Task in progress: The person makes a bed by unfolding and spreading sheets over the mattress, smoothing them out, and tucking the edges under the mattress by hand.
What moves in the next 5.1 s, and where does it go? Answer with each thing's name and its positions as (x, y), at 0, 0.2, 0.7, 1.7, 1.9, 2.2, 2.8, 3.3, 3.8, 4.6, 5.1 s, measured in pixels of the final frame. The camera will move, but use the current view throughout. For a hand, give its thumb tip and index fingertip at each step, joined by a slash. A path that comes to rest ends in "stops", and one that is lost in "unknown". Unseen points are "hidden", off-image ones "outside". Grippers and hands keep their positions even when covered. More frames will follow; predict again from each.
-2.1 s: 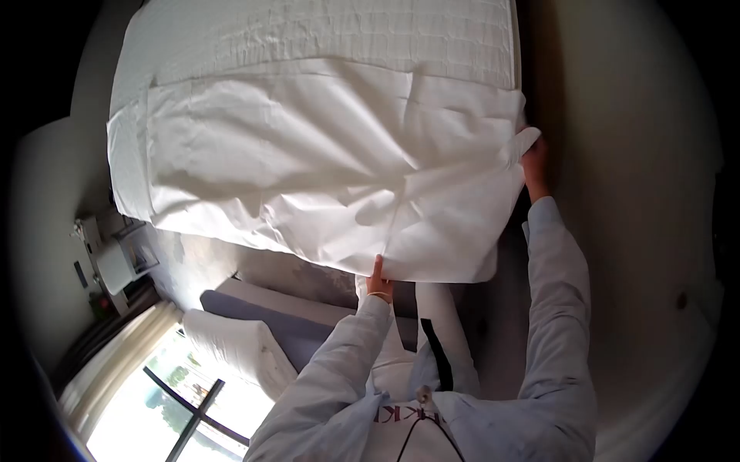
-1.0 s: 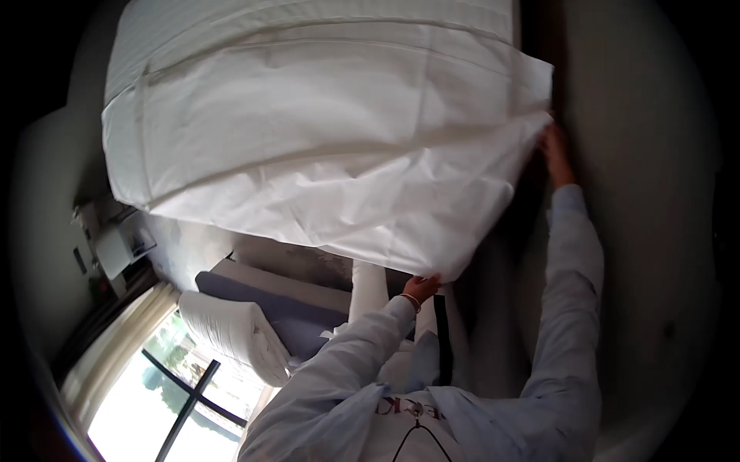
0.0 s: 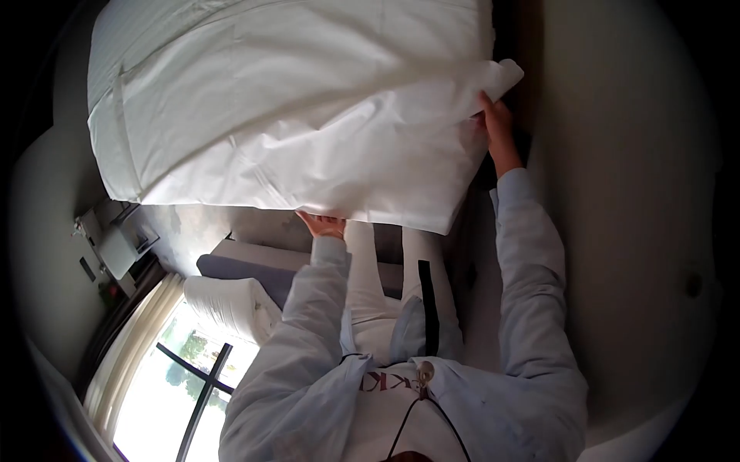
white bed sheet: (306, 110) (299, 107) (292, 152) (235, 59) (235, 59) (235, 59) (235, 59) (235, 59) (105, 173) (96, 172) (222, 104)
left hand: (300, 210)/(319, 201) (288, 203)/(305, 198) (277, 240)/(287, 231) (228, 283)/(228, 282) (200, 282)/(202, 279) (165, 287)/(166, 284) (119, 269)/(120, 265) (105, 225)/(108, 222) (111, 193)/(115, 194) (114, 201)/(116, 201) (103, 186)/(104, 185)
right hand: (478, 96)/(473, 109) (514, 136)/(512, 127) (486, 307)/(487, 306) (211, 263)/(212, 245) (166, 212)/(167, 197) (101, 235)/(101, 227) (81, 233)/(81, 229) (78, 158)/(80, 151) (94, 121)/(92, 112) (89, 145)/(83, 143) (103, 195)/(100, 191)

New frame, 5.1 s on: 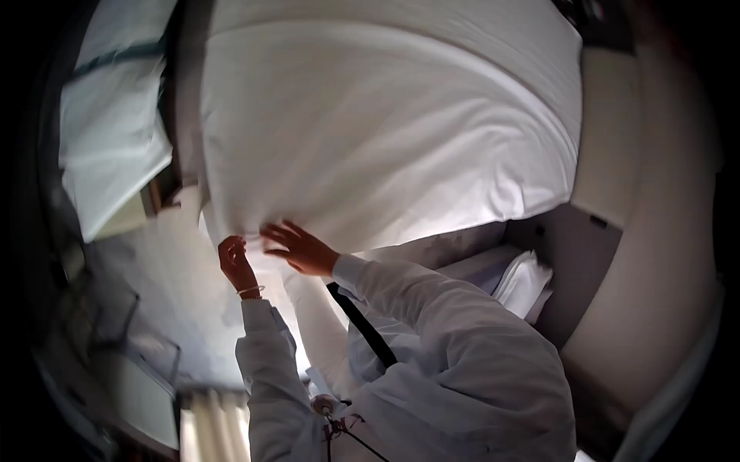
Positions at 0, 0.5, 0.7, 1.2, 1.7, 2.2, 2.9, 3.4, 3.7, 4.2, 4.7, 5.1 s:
white bed sheet: (376, 139) (376, 139) (376, 139) (376, 139) (376, 139) (376, 139) (563, 168) (421, 118) stops
left hand: (235, 242)/(234, 239) (348, 235)/(345, 228) (435, 232)/(432, 226) (530, 245)/(526, 241) (555, 208)/(551, 205) (574, 201)/(570, 201) (563, 193)/(558, 193) (566, 189)/(563, 189) (571, 190)/(574, 184) (538, 182)/(533, 182) (536, 213)/(524, 210) (518, 299)/(521, 295)
right hand: (287, 257)/(269, 250) (446, 277)/(446, 268) (464, 295)/(463, 289) (517, 291)/(515, 286) (552, 263)/(549, 259) (570, 227)/(569, 224) (566, 202)/(561, 201) (560, 206)/(558, 206) (570, 198)/(575, 192) (574, 197)/(578, 194) (561, 231)/(557, 226) (581, 208)/(575, 207)

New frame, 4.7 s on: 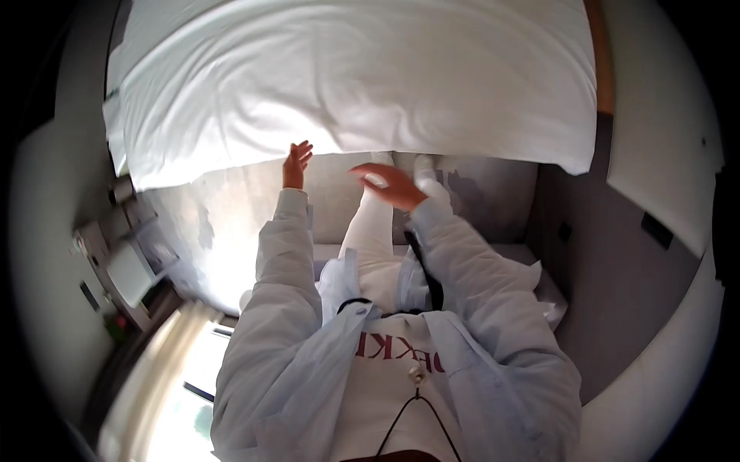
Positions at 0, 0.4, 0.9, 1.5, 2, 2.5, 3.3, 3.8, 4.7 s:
white bed sheet: (347, 81) (347, 81) (347, 81) (347, 81) (347, 81) (347, 81) (347, 81) (347, 81) (175, 93)
left hand: (292, 144)/(307, 143) (223, 266)/(232, 265) (153, 289)/(163, 299) (117, 268)/(122, 276) (101, 255)/(104, 262) (82, 220)/(84, 228) (80, 124)/(78, 133) (83, 97)/(79, 104) (136, 72)/(141, 70)
right hand: (363, 183)/(356, 171) (431, 121)/(420, 123) (140, 226)/(142, 224) (87, 185)/(89, 181) (87, 191)/(87, 184) (84, 193)/(86, 185) (123, 92)/(123, 80) (123, 119)/(126, 113) (121, 144)/(126, 142)

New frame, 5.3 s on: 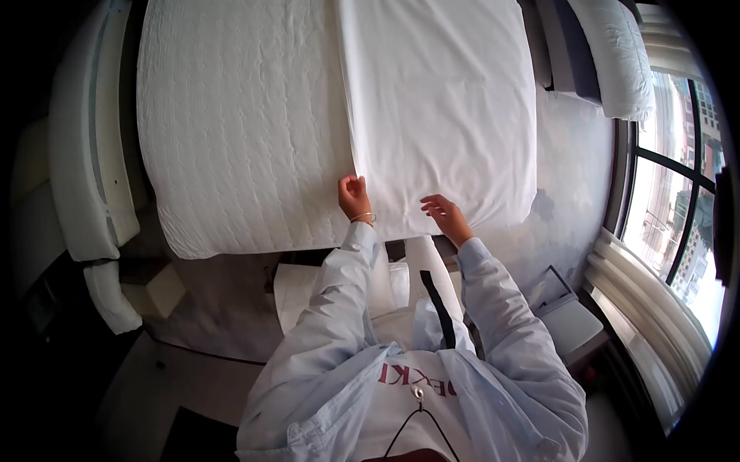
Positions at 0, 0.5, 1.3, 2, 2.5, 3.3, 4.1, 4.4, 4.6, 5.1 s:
white bed sheet: (439, 104) (451, 116) (421, 69) (205, 134) (192, 129) (108, 172) (134, 145) (134, 189) (116, 215) (182, 175)
left hand: (362, 176)/(354, 178) (379, 186)/(376, 187) (237, 263)/(262, 245) (93, 295)/(98, 280) (99, 297)/(103, 288) (64, 276)/(68, 269) (58, 207)/(68, 215) (74, 220)/(84, 230) (74, 255)/(77, 260) (105, 224)/(106, 223)
right hand: (433, 209)/(425, 201) (380, 227)/(407, 200) (316, 281)/(310, 275) (207, 293)/(197, 282) (192, 275)/(183, 262) (118, 270)/(118, 266) (111, 242)/(110, 235) (118, 290)/(117, 289) (124, 326)/(124, 325) (160, 282)/(161, 280)

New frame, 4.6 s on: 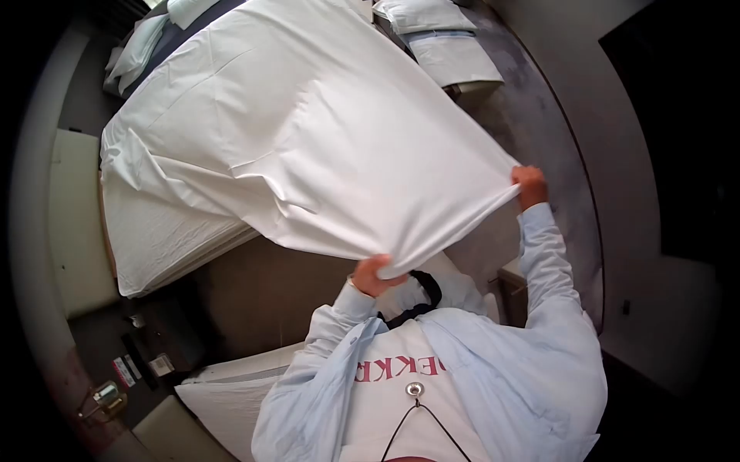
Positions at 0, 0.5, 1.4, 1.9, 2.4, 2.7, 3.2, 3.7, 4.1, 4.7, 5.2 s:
white bed sheet: (312, 127) (326, 142) (152, 143) stops
left hand: (381, 250)/(398, 257) (380, 258)/(381, 263) (214, 366)/(213, 352) (195, 389)/(191, 384) (133, 366)/(132, 362) (120, 343)/(120, 341) (125, 341)/(126, 340) (125, 343)/(126, 341) (128, 341)/(129, 342) (136, 302)/(135, 298) (143, 275)/(143, 272)
right hand: (515, 179)/(516, 183) (480, 216)/(479, 218) (230, 308)/(226, 306) (157, 305)/(155, 304) (101, 310)/(100, 310) (120, 306)/(119, 305) (113, 324)/(112, 323) (108, 303)/(107, 302) (116, 306)/(115, 304) (118, 290)/(119, 285) (198, 239)/(203, 232)

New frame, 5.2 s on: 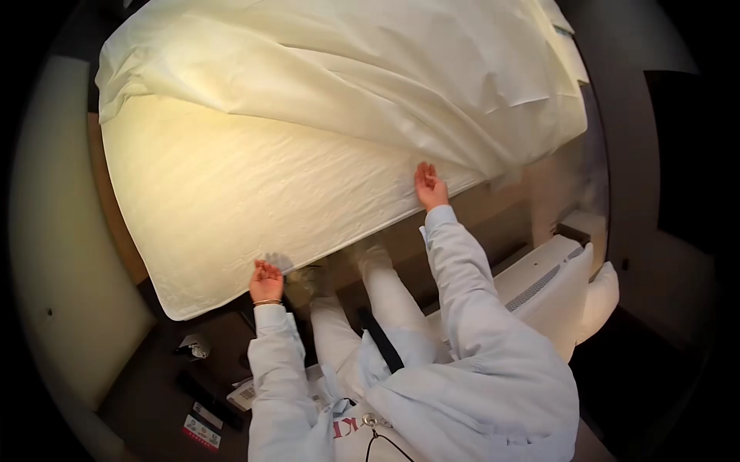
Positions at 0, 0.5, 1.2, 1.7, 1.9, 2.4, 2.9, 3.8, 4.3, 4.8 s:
white bed sheet: (370, 64) (421, 71) (392, 117) (347, 113) (332, 112) (310, 119) (281, 199) (227, 284) (252, 295) (301, 255)
left hand: (261, 265)/(257, 258) (363, 213)/(360, 207) (347, 170)/(348, 165) (327, 279)/(332, 257) (271, 256)/(296, 237) (125, 300)/(124, 291) (241, 410)/(232, 408) (193, 426)/(187, 412) (223, 419)/(221, 404) (239, 406)/(242, 393)
right hand: (427, 175)/(430, 165) (487, 117)/(486, 117) (453, 224)/(448, 238) (381, 253)/(379, 241) (380, 303)/(380, 299) (378, 316)/(371, 309) (353, 362)/(347, 358) (328, 311)/(302, 312) (463, 284)/(446, 268) (463, 297)/(458, 291)

